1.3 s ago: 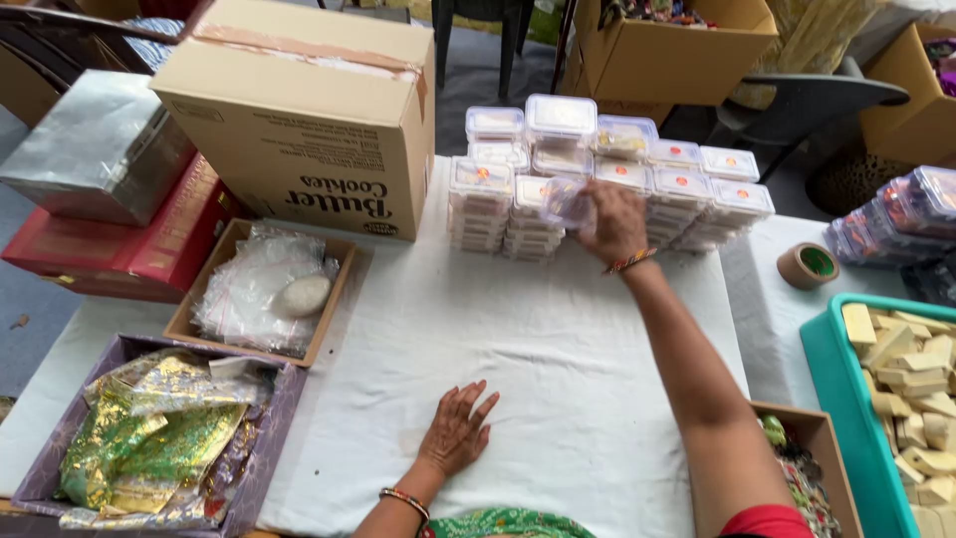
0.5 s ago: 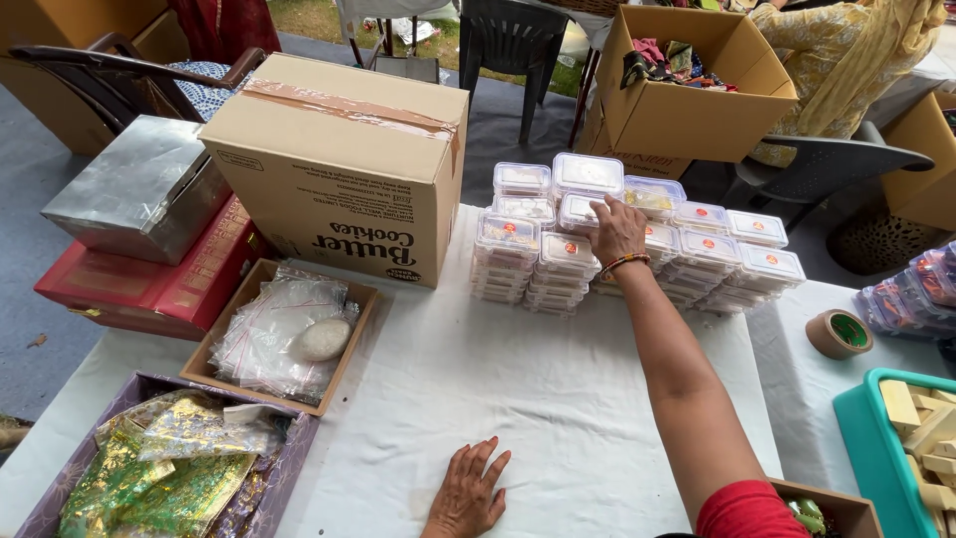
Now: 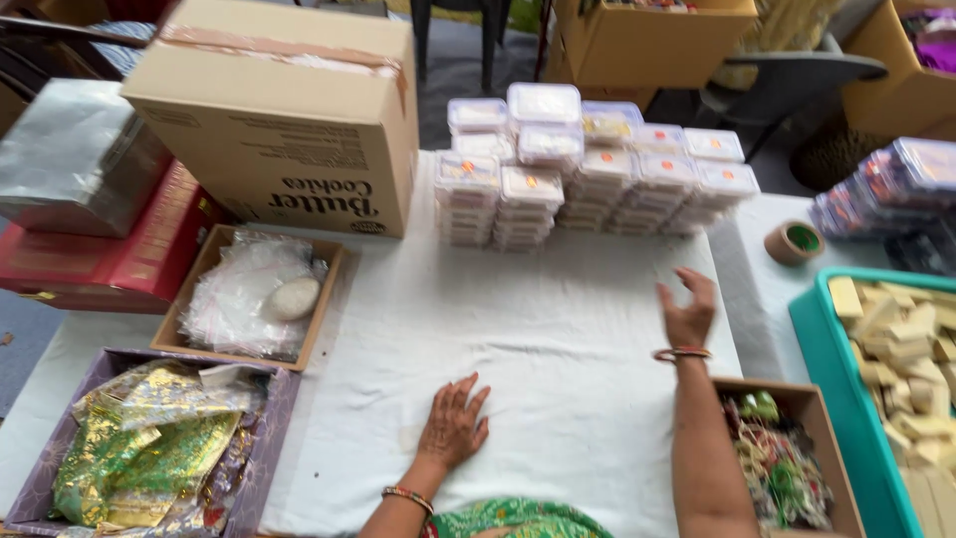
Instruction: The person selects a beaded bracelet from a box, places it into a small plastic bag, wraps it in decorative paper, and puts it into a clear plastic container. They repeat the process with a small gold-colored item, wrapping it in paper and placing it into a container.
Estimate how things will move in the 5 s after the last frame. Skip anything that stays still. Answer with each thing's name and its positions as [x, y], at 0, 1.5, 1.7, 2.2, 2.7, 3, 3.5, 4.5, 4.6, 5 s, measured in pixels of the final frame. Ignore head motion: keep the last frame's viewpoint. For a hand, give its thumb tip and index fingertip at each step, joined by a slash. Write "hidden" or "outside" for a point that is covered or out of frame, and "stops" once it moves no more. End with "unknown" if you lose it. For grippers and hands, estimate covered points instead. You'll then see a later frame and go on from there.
green bead bracelet: [759, 405] [750, 389] [759, 383] [795, 396] [788, 408] [798, 435] stops
dark red bead strand: [735, 418] [735, 418] [735, 418] [735, 418] [735, 418] [721, 399] [733, 418] [721, 474] [657, 402] [547, 371]
left hand: [486, 420]/[485, 386] [477, 406]/[476, 383] [477, 406]/[476, 383] [480, 406]/[477, 383] [481, 402]/[478, 379] [481, 402]/[479, 379] [480, 401]/[477, 380] [595, 374]/[588, 321] [588, 361]/[581, 320] [441, 309]/[460, 318]
right hand: [661, 285]/[677, 269] [729, 394]/[750, 386] [751, 367]/[767, 356] [796, 371]/[804, 359] [806, 395]/[826, 379] [698, 385]/[716, 371] [733, 375]/[742, 370] [657, 320]/[654, 318] [641, 301]/[641, 300] [589, 314]/[586, 317]

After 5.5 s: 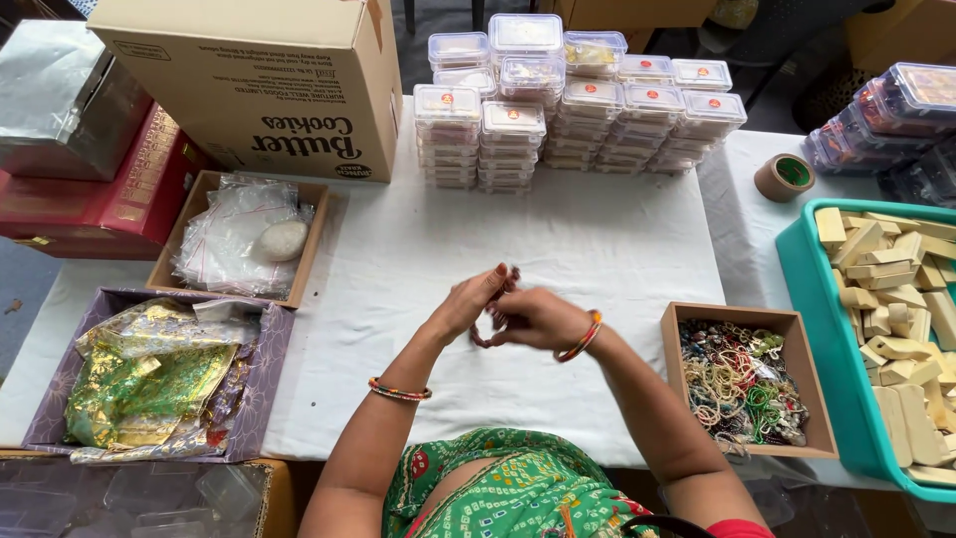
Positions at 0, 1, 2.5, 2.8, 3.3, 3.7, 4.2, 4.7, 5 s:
dark red bead strand: [497, 303] [478, 282] [477, 286] [503, 311] [501, 294] [490, 299] [488, 308] [478, 287] [448, 266]
left hand: [501, 267]/[512, 292] [505, 265]/[477, 267] [484, 321]/[473, 301] [511, 328]/[509, 329] [507, 307]/[502, 299] [495, 307]/[496, 300] [500, 318]/[498, 310] [478, 281]/[480, 277] [472, 274]/[466, 266]
right hand: [496, 340]/[496, 325] [481, 326]/[481, 328] [504, 315]/[498, 297] [509, 289]/[510, 278] [511, 306]/[503, 279] [518, 291]/[513, 287] [514, 298]/[510, 287] [503, 281]/[497, 286] [491, 300]/[486, 283]

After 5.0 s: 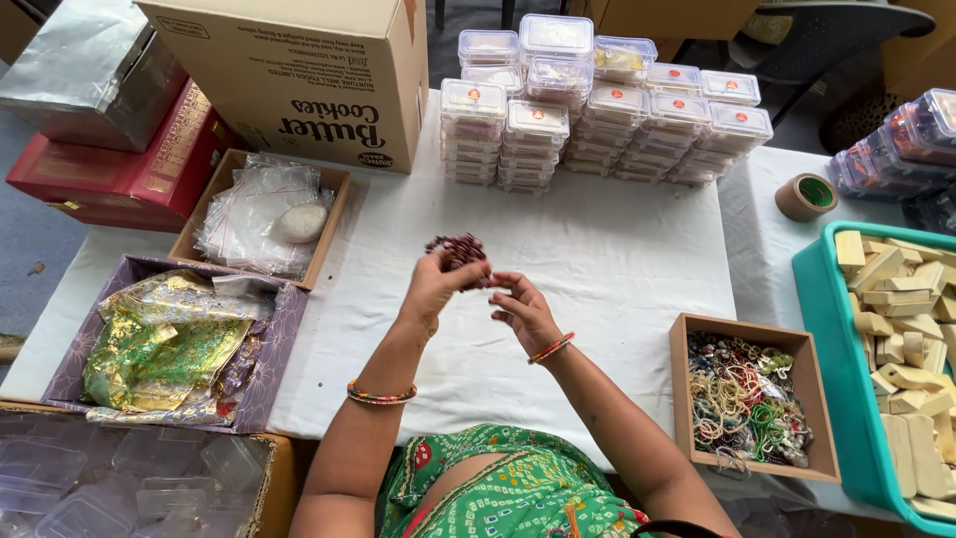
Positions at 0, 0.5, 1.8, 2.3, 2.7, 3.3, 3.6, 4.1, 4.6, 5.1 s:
dark red bead strand: [460, 256] [437, 269] [427, 320] [458, 315] [458, 323] [471, 308] [472, 307] [471, 306] [474, 313] [487, 314]
small clear zip bag: hidden hidden hidden hidden hidden hidden hidden [260, 163] [249, 127] [414, 219]
left hand: [483, 265]/[477, 257] [440, 260]/[439, 259] [436, 326]/[441, 326] [444, 316]/[435, 297] [447, 315]/[443, 306] [275, 179]/[279, 165] [266, 169]/[266, 162] [260, 176]/[265, 172] [224, 128]/[227, 118] [410, 230]/[417, 206]
right hand: [499, 293]/[495, 276] [476, 301]/[474, 291] [432, 338]/[412, 289] [458, 311]/[451, 297] [452, 307]/[445, 304] [475, 293]/[468, 287] [475, 292]/[468, 286] [475, 292]/[468, 285] [477, 298]/[471, 291] [492, 299]/[485, 293]

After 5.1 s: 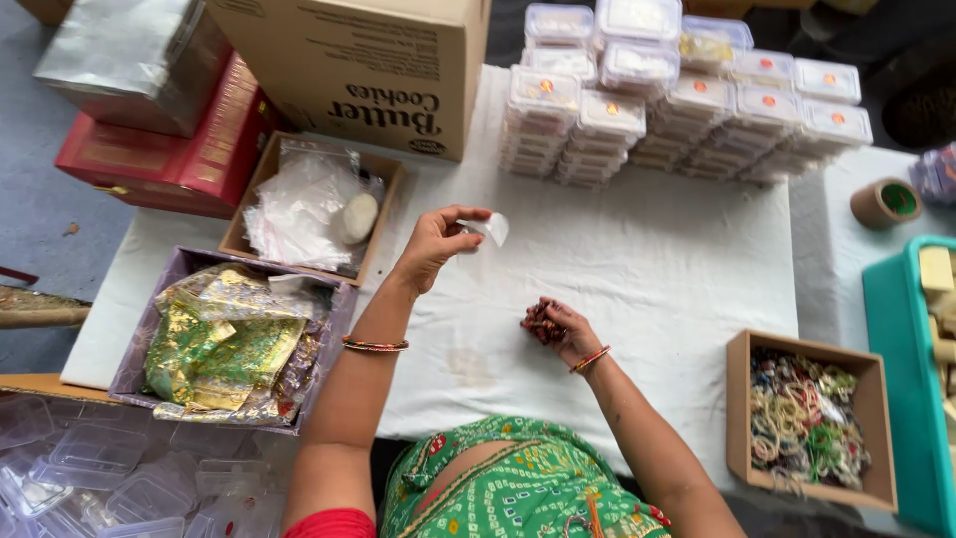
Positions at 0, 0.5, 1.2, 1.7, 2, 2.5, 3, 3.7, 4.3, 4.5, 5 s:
dark red bead strand: [542, 321] [569, 325] [548, 333] [534, 337] [535, 316] [537, 298] [540, 276] [513, 279] [487, 276] [494, 281] [512, 290]
small clear zip bag: [484, 230] [479, 267] [483, 268] [492, 276] [503, 274] [529, 282] [536, 272] [516, 267] [511, 259] [519, 267] [528, 275]
left hand: [480, 241]/[488, 216] [475, 263]/[476, 244] [498, 291]/[498, 275] [508, 289]/[514, 288] [505, 301]/[519, 288] [514, 299]/[530, 278] [524, 278]/[542, 258] [512, 258]/[510, 236] [465, 280]/[493, 234] [500, 274]/[506, 245] [513, 270]/[519, 261]
right hand: [549, 307]/[540, 299] [579, 310]/[570, 301] [547, 325]/[544, 299] [520, 334]/[519, 312] [542, 296]/[534, 298] [553, 279]/[533, 283] [565, 267]/[550, 269] [528, 274]/[526, 254] [552, 229]/[549, 230] [550, 259]/[558, 233] [560, 267]/[563, 265]

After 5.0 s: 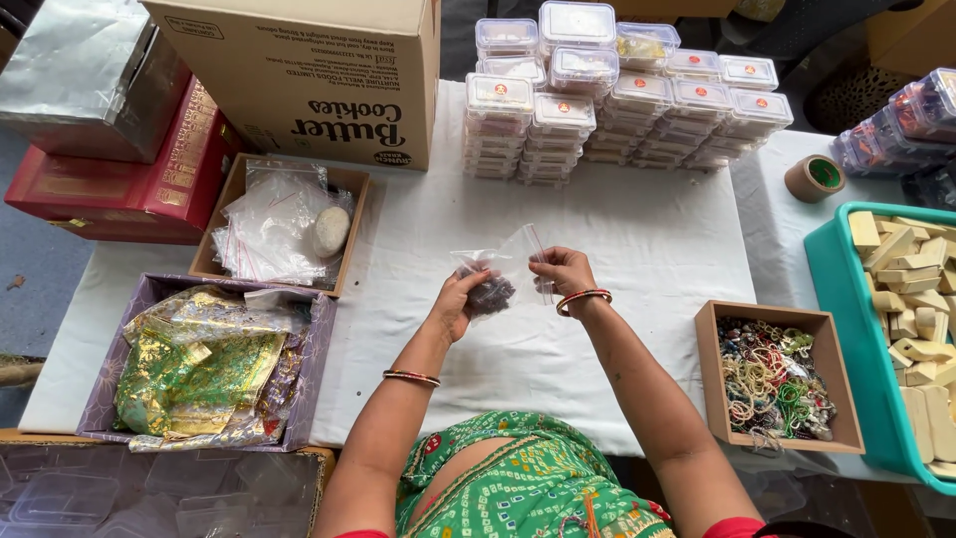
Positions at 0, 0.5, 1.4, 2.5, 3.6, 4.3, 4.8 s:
dark red bead strand: [487, 291] [491, 298] [483, 285] [487, 309] [506, 306] [519, 321] [519, 320]
small clear zip bag: [500, 275] [494, 279] [483, 278] [488, 300] [510, 298] [523, 314] [523, 313]
gold-patterned sheer pouch: [212, 317] [212, 317] [212, 317] [212, 317] [212, 317] [204, 323] [263, 307]
left hand: [485, 271]/[490, 263] [487, 264]/[484, 266] [468, 265]/[487, 268] [482, 282]/[465, 259] [453, 300]/[431, 266] [223, 334]/[234, 335] [228, 308]/[240, 305]
right hand: [531, 264]/[533, 263] [512, 261]/[516, 258] [491, 291]/[490, 261] [497, 304]/[486, 288] [510, 301]/[506, 290] [529, 318]/[524, 307] [529, 318]/[526, 309]

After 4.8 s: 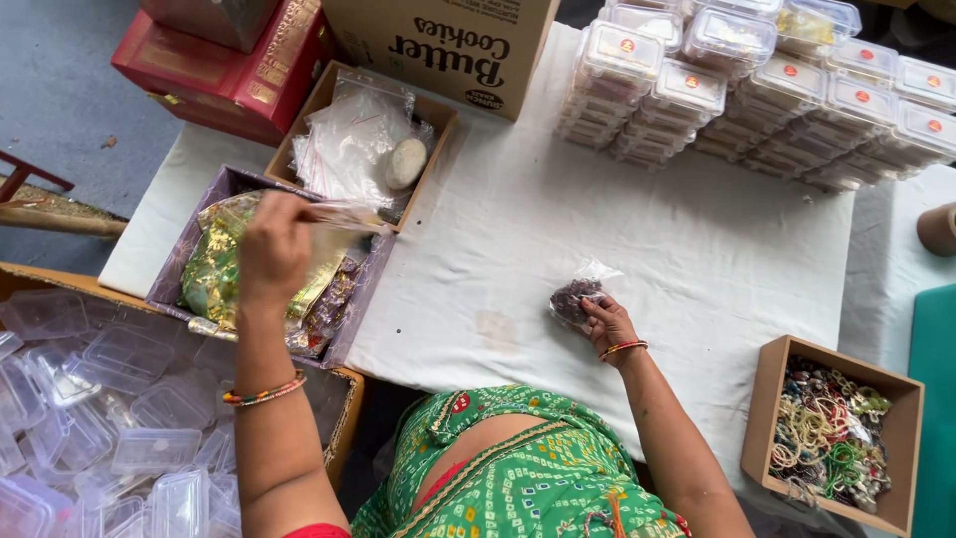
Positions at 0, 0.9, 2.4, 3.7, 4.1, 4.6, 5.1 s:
dark red bead strand: [574, 300] [579, 298] [553, 303] [571, 266] [571, 247] [581, 241] [586, 243]
small clear zip bag: [580, 294] [583, 292] [554, 300] [571, 266] [571, 247] [581, 241] [586, 243]
gold-patterned sheer pouch: [332, 224] [535, 251] [539, 227] [571, 250] [572, 254] [589, 232] [587, 253]
left hand: [300, 217]/[311, 216] [530, 276]/[527, 262] [524, 278]/[555, 259] [536, 295]/[532, 288] [532, 296]/[530, 290] [558, 197]/[553, 201] [539, 266]/[537, 264]
right hand: [584, 301]/[583, 291] [587, 302]/[586, 287] [554, 294]/[549, 290] [547, 312]/[558, 294] [586, 296]/[612, 286] [648, 222]/[644, 213] [616, 293]/[615, 284]

